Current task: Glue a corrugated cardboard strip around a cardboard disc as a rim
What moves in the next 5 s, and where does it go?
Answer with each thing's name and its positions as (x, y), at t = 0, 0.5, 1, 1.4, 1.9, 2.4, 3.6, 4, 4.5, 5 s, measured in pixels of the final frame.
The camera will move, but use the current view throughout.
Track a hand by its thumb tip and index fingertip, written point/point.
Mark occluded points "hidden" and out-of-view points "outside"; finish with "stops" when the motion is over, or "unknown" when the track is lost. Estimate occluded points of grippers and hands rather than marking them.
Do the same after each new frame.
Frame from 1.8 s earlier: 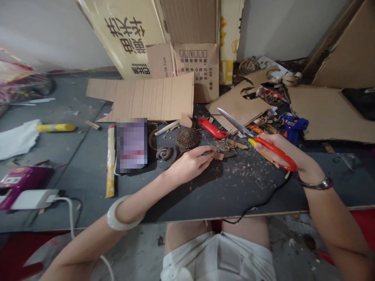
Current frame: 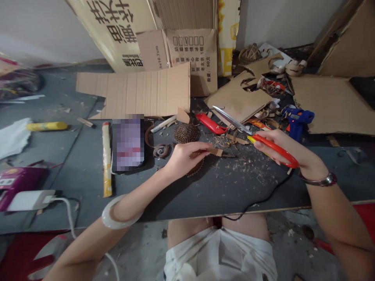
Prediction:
scissors with red and yellow handles: (250, 136) (246, 135) (245, 137) (242, 134) (238, 138) (249, 134) (255, 129) (251, 130) (248, 132) (247, 133)
left hand: (208, 152)/(212, 149) (209, 153)/(212, 150) (217, 156)/(220, 156) (217, 157)/(220, 151) (213, 159)/(220, 155) (217, 166)/(226, 166) (217, 147)/(214, 149) (214, 144)/(213, 146) (214, 144)/(214, 144) (213, 142)/(216, 142)
right hand: (249, 146)/(260, 151) (246, 149)/(256, 151) (244, 150)/(254, 149) (239, 149)/(251, 149) (229, 151)/(232, 149) (228, 155)/(227, 155) (230, 150)/(229, 143) (228, 155)/(229, 146) (228, 155)/(231, 147) (229, 151)/(233, 146)

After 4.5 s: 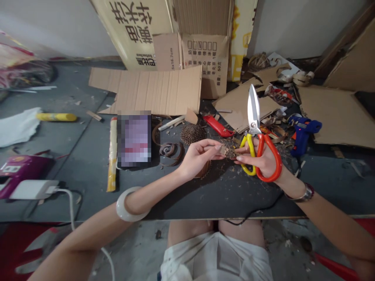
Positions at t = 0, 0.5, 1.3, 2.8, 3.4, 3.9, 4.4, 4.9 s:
scissors with red and yellow handles: (255, 137) (255, 138) (254, 139) (249, 147) stops
corrugated cardboard strip: (229, 152) (230, 152) (231, 153) (221, 143) (215, 141) stops
left hand: (222, 146)/(222, 146) (222, 144)/(223, 145) (228, 161)/(225, 152) (212, 147)/(211, 137) (209, 145)/(201, 129) (209, 146)/(200, 132) stops
right hand: (235, 158)/(238, 150) (236, 154)/(240, 149) (233, 159)/(232, 153) (243, 163)/(254, 150) (244, 167)/(250, 153) (246, 165)/(254, 155) (246, 164)/(254, 152) (247, 164)/(251, 151)

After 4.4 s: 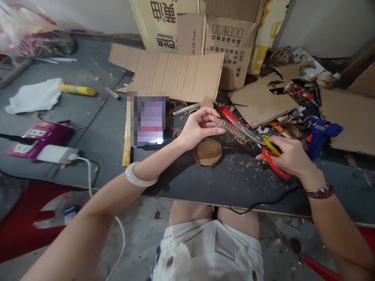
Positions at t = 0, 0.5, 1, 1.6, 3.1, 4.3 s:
corrugated cardboard strip: (231, 130) (233, 131) (232, 132) (230, 130) (227, 137) (228, 130)
left hand: (225, 132)/(217, 119) (224, 134)/(217, 120) (224, 136)/(216, 121) (225, 134)/(218, 119) (227, 145)/(224, 124) (225, 129)/(224, 121)
right hand: (257, 158)/(266, 148) (257, 159)/(263, 146) (258, 161)/(264, 151) (260, 153)/(268, 145) (264, 162)/(267, 153) (260, 158)/(267, 155)

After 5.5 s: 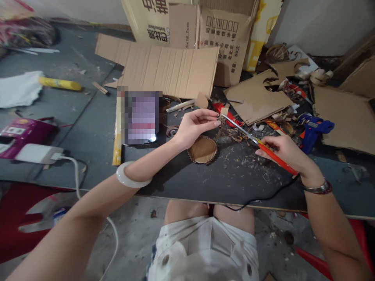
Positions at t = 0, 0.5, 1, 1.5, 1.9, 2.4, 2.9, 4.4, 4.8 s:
scissors with red and yellow handles: (257, 142) (257, 142) (256, 141) (257, 143) (258, 146) (258, 146) (260, 151) (251, 138) (257, 134)
corrugated cardboard strip: (223, 123) (223, 123) (222, 123) (222, 124) (222, 126) (221, 127) (213, 132) (235, 156) (232, 156)
left hand: (220, 125)/(217, 116) (219, 124)/(216, 117) (220, 124)/(217, 115) (222, 125)/(214, 115) (226, 129)/(214, 121) (224, 129)/(213, 118) (219, 141)/(218, 114) (235, 162)/(233, 140) (237, 167)/(232, 138)
right hand: (254, 155)/(261, 153) (254, 155)/(259, 154) (253, 155)/(258, 154) (254, 157)/(262, 154) (254, 158)/(261, 158) (254, 157)/(264, 157) (256, 163)/(268, 161) (237, 160)/(241, 151) (239, 158)/(241, 149)

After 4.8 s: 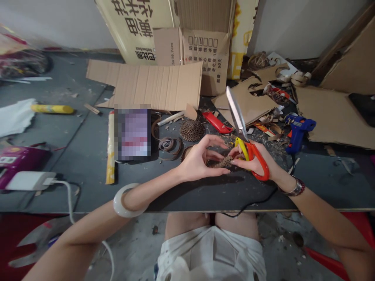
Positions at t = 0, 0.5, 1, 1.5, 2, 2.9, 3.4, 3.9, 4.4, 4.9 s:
scissors with red and yellow handles: (245, 139) (257, 132) (255, 132) (252, 143) (252, 148) (253, 147) (255, 134) (252, 133) (250, 135) (256, 129)
corrugated cardboard strip: (223, 162) (221, 153) (219, 150) (212, 138) (208, 141) (209, 141) (211, 149) (227, 158) (231, 156) (231, 150)
left hand: (228, 174)/(222, 146) (232, 162)/(224, 149) (230, 157)/(220, 151) (217, 145)/(210, 138) (214, 153)/(212, 132) (212, 150)/(212, 130) (215, 153)/(218, 146) (222, 164)/(229, 164) (226, 164)/(232, 160) (221, 158)/(234, 154)
right hand: (230, 164)/(232, 155) (231, 156)/(239, 150) (234, 154)/(238, 146) (250, 159)/(256, 148) (255, 163)/(254, 151) (255, 156)/(258, 148) (250, 141)/(262, 139) (238, 151)/(244, 151) (232, 156)/(242, 151) (235, 147)/(241, 147)

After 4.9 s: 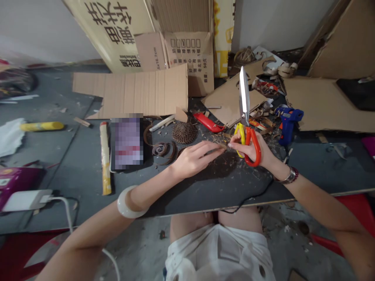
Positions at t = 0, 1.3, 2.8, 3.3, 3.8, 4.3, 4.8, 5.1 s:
scissors with red and yellow handles: (246, 124) (239, 130) (236, 139) stops
corrugated cardboard strip: (223, 148) (216, 151) (204, 134) (204, 134) stops
left hand: (214, 157)/(226, 151) (219, 148)/(215, 137) (204, 134)/(201, 133) stops
right hand: (227, 145)/(233, 144) (232, 144)/(237, 144) (233, 152)/(238, 137) (233, 151)/(240, 136) (233, 151)/(241, 139) (234, 149)/(242, 138) (232, 153)/(240, 140) (232, 153)/(240, 140)

